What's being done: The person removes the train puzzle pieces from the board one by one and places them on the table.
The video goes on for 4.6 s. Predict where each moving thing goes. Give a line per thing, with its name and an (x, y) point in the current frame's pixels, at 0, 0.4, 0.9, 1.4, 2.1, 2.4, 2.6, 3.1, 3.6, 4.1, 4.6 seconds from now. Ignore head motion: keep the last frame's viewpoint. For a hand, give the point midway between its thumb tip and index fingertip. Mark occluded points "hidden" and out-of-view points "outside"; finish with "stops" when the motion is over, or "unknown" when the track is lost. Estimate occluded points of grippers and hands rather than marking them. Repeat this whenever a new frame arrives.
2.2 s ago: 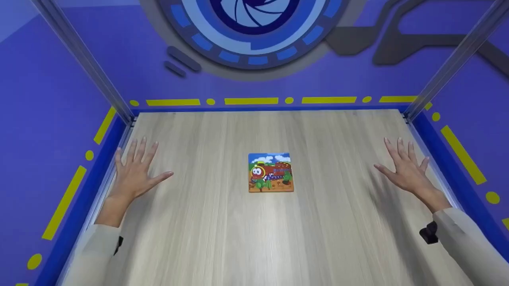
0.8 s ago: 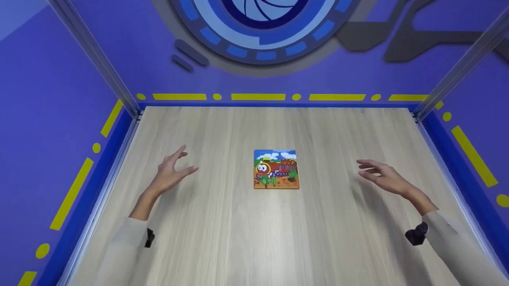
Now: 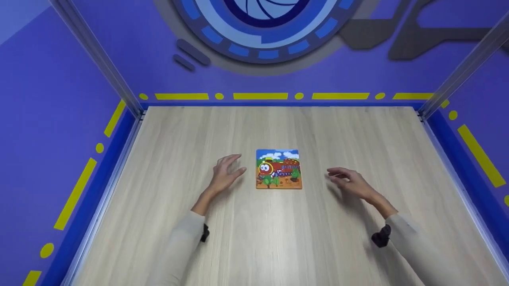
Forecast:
left hand: (246, 165) (269, 163) (280, 161) (287, 162) (284, 166) stops
right hand: (332, 177) (316, 169) (305, 163) (302, 161) (295, 163) (291, 163) stops

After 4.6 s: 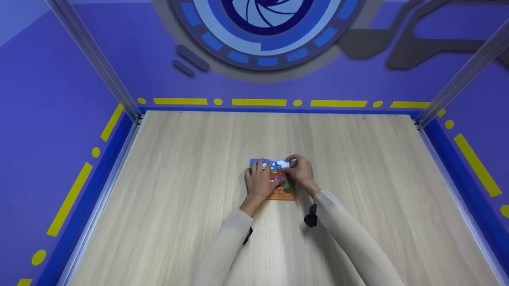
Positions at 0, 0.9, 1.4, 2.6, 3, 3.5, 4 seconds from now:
puzzle piece with white cloud and red tab: (284, 165) (296, 164) (327, 165) (362, 176) (362, 177) (361, 177) hidden
right hand: (288, 168) (302, 165) (332, 165) (366, 177) (366, 177) (369, 175) (349, 170)

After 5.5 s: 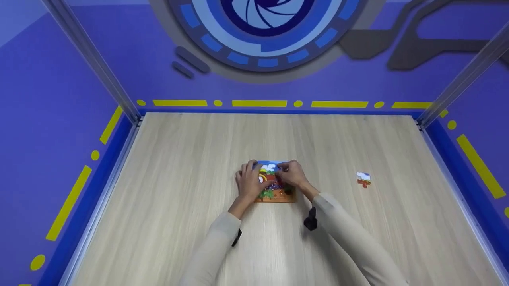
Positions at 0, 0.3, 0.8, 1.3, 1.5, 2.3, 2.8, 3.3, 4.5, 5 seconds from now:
puzzle piece with blue sky and cloud: (271, 168) (272, 168) (271, 167) (271, 167) (272, 166) (273, 166) (277, 165) (286, 165) (324, 162) (333, 169)
right hand: (279, 172) (279, 171) (281, 171) (279, 170) (279, 169) (278, 167) (282, 166) (295, 166) (332, 165) (342, 171)

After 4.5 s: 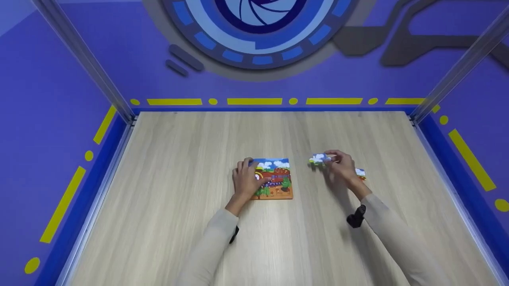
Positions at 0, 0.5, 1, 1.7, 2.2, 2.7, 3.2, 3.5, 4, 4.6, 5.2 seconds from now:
puzzle piece with blue sky and cloud: (320, 159) (329, 165) (337, 168) stops
left hand: (269, 173) (268, 173) (269, 173) (268, 173) (263, 171) (258, 172) stops
right hand: (328, 161) (338, 167) (345, 170) (346, 173) (346, 170) (326, 170) (292, 170) (272, 168) (264, 169) stops

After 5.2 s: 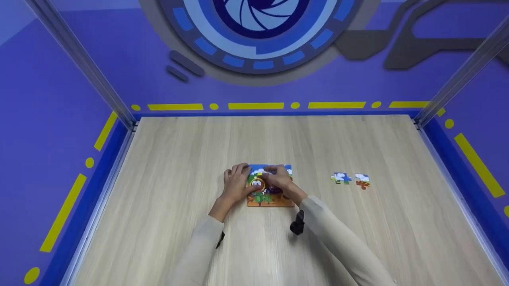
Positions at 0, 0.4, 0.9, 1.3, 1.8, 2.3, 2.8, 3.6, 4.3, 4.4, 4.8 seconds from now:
puzzle piece with sky, greenery and train chimney: (256, 172) (256, 171) (256, 172) (257, 171) (257, 171) (266, 171) (279, 170) (301, 169) (315, 174) stops
right hand: (266, 174) (266, 173) (265, 172) (263, 171) (265, 171) (274, 170) (285, 169) (308, 169) (322, 175) stops

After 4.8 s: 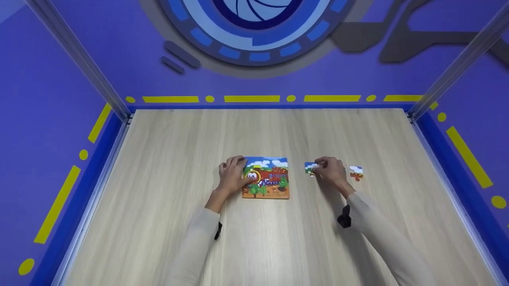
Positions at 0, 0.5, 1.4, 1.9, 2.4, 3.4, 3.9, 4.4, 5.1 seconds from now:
puzzle piece with red train carriage: (278, 177) (278, 177) (278, 177) (279, 176) (280, 175) (290, 175) (304, 174) (319, 175) (337, 178)
left hand: (255, 171) (259, 171) (276, 183) stops
right hand: (318, 168) (312, 168) (286, 178) (284, 178) (285, 177) (296, 175) (312, 174) (328, 176) (346, 176)

